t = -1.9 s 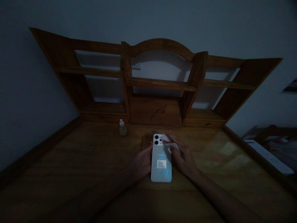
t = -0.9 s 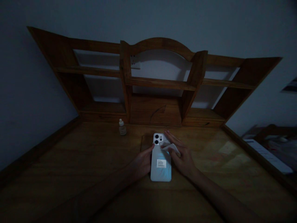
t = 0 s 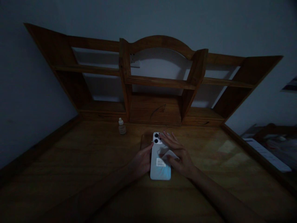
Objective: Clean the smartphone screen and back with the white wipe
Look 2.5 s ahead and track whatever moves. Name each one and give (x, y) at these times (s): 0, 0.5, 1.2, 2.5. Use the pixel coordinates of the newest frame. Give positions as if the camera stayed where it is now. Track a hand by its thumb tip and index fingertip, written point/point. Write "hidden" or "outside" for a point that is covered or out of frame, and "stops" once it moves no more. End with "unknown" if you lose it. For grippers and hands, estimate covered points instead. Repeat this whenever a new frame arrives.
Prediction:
white wipe: (170, 155) (167, 166) (168, 169) (172, 143)
left hand: (156, 143)/(164, 145) (155, 144)/(163, 146) (154, 143)/(162, 152) (156, 144)/(164, 145)
right hand: (167, 156)/(160, 157) (164, 167)/(157, 169) (164, 171)/(157, 177) (170, 145)/(166, 131)

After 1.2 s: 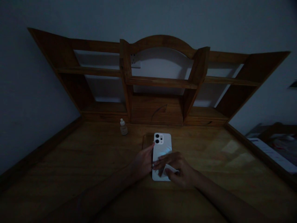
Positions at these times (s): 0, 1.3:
white wipe: (170, 170) (174, 144)
left hand: (156, 143)/(164, 153) (158, 144)/(166, 146)
right hand: (167, 172)/(159, 178) (172, 145)/(168, 132)

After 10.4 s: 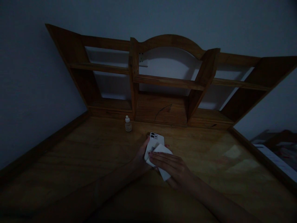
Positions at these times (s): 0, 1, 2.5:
white wipe: (161, 161) (164, 155) (166, 152)
left hand: (154, 140)/(166, 146) (149, 136)/(159, 138) (147, 135)/(156, 136)
right hand: (167, 172)/(153, 160) (162, 164)/(158, 159) (164, 160)/(161, 158)

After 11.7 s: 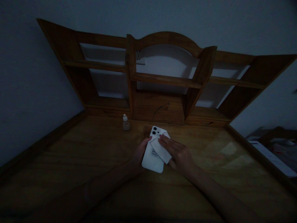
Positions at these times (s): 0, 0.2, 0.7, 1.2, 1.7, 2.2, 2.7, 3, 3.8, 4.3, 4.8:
white smartphone: (155, 149) (155, 148) (153, 147) (153, 147) (148, 144) (148, 144) (148, 144) (150, 145) (157, 147) (171, 138) (174, 139)
white wipe: (161, 148) (156, 154) (164, 168) (181, 135) (165, 125) (140, 133) (118, 141) stops
left hand: (154, 137)/(160, 140) (152, 137)/(161, 139) (150, 134)/(166, 140) (150, 136)/(162, 137) (147, 136)/(156, 140) unknown
right hand: (168, 155)/(159, 141) (165, 162)/(153, 147) (171, 170)/(161, 173) (184, 132)/(180, 136) (167, 123)/(171, 114) unknown

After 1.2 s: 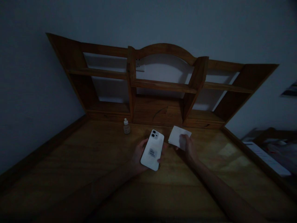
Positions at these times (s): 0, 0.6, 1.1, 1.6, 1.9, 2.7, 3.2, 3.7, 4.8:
white smartphone: (153, 150) (148, 147) (148, 147) (148, 147) (150, 147) (157, 149) (170, 140) (173, 141) (177, 142)
white wipe: (179, 138) (165, 128) (141, 137) (119, 144) stops
left hand: (150, 139)/(162, 139) (147, 139)/(156, 143) unknown
right hand: (182, 135)/(179, 138) (166, 126)/(169, 117) unknown

